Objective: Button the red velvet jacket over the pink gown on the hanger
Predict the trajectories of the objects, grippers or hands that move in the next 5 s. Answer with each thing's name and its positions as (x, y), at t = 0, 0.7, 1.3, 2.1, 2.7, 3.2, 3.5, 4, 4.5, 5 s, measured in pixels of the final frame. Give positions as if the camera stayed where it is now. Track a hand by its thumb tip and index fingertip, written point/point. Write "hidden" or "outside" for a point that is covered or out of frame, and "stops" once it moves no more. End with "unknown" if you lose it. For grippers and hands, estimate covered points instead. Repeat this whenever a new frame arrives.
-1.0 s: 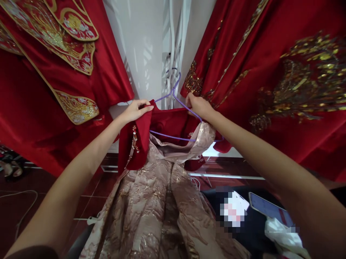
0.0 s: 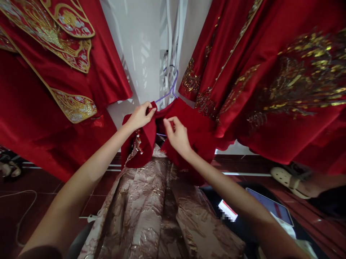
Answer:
red velvet jacket: (173, 133) (170, 133) (168, 136) (169, 136) (169, 136) (169, 136) (168, 138) stops
left hand: (156, 110)/(152, 112) (171, 138)/(171, 131) (165, 138)/(163, 134) (169, 139)/(168, 137) (166, 136)/(165, 136) (168, 137)/(169, 134) (148, 158)/(143, 144) (157, 152)/(160, 151) (158, 144)/(171, 151) (144, 141)/(142, 142)
right hand: (170, 119)/(169, 122) (173, 130)/(173, 129) (172, 138)/(171, 133) (171, 135)/(169, 130) (170, 136)/(169, 127) (171, 135)/(170, 123) (167, 152)/(172, 145) (180, 141)/(176, 144) (173, 151)/(168, 145) (174, 151)/(173, 150)

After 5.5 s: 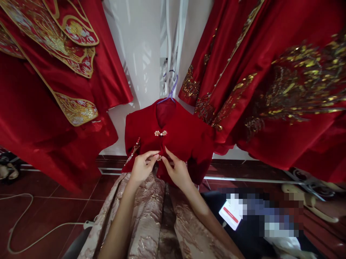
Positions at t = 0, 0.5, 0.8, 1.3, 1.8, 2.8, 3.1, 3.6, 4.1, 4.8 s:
left hand: (159, 157)/(161, 153) (155, 154)/(154, 153) (140, 145)/(136, 141) (139, 143)/(138, 141) (148, 144)/(145, 140) (142, 142)/(143, 139) (140, 143)/(139, 139) (145, 163)/(144, 159) (162, 168)/(162, 163) (159, 164)/(157, 162)
right hand: (163, 159)/(163, 147) (166, 158)/(165, 152) (162, 161)/(167, 152) (148, 147)/(152, 140) (152, 146)/(155, 139) (148, 140)/(147, 137) (148, 142)/(148, 138) (155, 164)/(154, 157) (174, 167)/(177, 166) (169, 170)/(172, 161)

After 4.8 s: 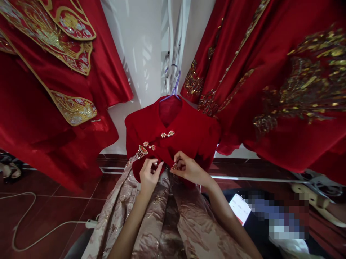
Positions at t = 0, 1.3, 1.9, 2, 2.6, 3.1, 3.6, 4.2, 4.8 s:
left hand: (161, 166)/(159, 163) (161, 169)/(161, 163) (160, 168)/(162, 165) (159, 168)/(162, 165) (156, 171)/(153, 166) (159, 170)/(157, 167) (159, 169)/(158, 170) (150, 150)/(152, 149) (157, 147)/(158, 151)
right hand: (172, 172)/(175, 163) (165, 165)/(159, 156) (164, 166)/(158, 159) (163, 166)/(157, 160) (170, 176)/(169, 156) (172, 159)/(174, 153) (163, 169)/(162, 163) (175, 163)/(177, 165) (173, 166)/(175, 167)

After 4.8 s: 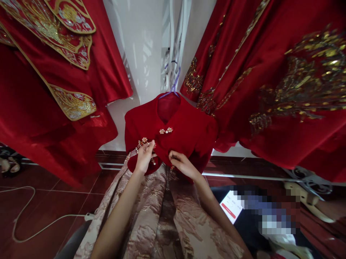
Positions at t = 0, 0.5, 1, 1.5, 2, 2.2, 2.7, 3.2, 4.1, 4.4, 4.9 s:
red velvet jacket: (170, 137) (172, 136) (173, 137) (172, 134) (173, 118) (172, 117) (155, 128) (127, 147) stops
purple wire hanger: (173, 91) (173, 91) (173, 91) (173, 91) (173, 91) (173, 91) (173, 91) (173, 91) (173, 91) (180, 93) (174, 94)
left hand: (156, 142)/(156, 147) (169, 132)/(166, 130) (167, 131)/(166, 132) (146, 120)/(148, 106) (134, 119)/(136, 108) (129, 113)/(133, 110) (114, 118)/(116, 124) (126, 143)/(122, 131) (124, 126)/(121, 127) (159, 141)/(155, 143) (181, 150)/(179, 150)
right hand: (171, 161)/(172, 162) (188, 166)/(187, 167) (182, 161)/(179, 159) (154, 122)/(177, 110) (194, 129)/(205, 120) (209, 121)/(213, 116) (211, 119)/(212, 123) (210, 117)/(208, 117) (221, 135)/(220, 138) (215, 140)/(213, 142) (220, 139)/(218, 141)

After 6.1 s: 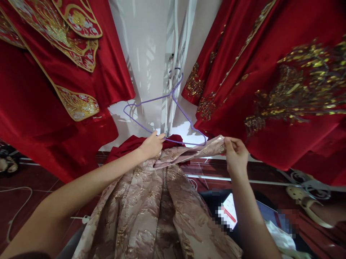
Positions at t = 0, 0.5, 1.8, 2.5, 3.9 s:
red velvet jacket: (129, 146) (129, 146) (129, 146) (121, 155) (132, 135)
pink brocade gown: (162, 204) (161, 204) (161, 198) (164, 195) (162, 202)
left hand: (161, 149)/(158, 150) (181, 152)/(177, 152) (126, 113)/(129, 117) (121, 150)/(123, 143) (160, 98)/(150, 102)
right hand: (227, 139)/(226, 140) (203, 115)/(202, 116) (201, 112)/(204, 118) (201, 111)/(204, 117) (202, 111)/(201, 120)

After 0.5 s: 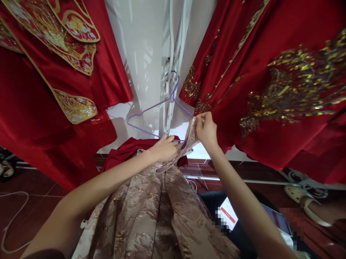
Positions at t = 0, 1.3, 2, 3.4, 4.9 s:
red velvet jacket: (125, 151) (125, 151) (120, 157) (130, 138) (166, 130)
pink brocade gown: (160, 206) (160, 199) (163, 196) (161, 203) (159, 201)
left hand: (179, 153)/(175, 153) (124, 115)/(126, 119) (120, 152)/(121, 145) (157, 100)/(147, 104) (161, 115)/(155, 121)

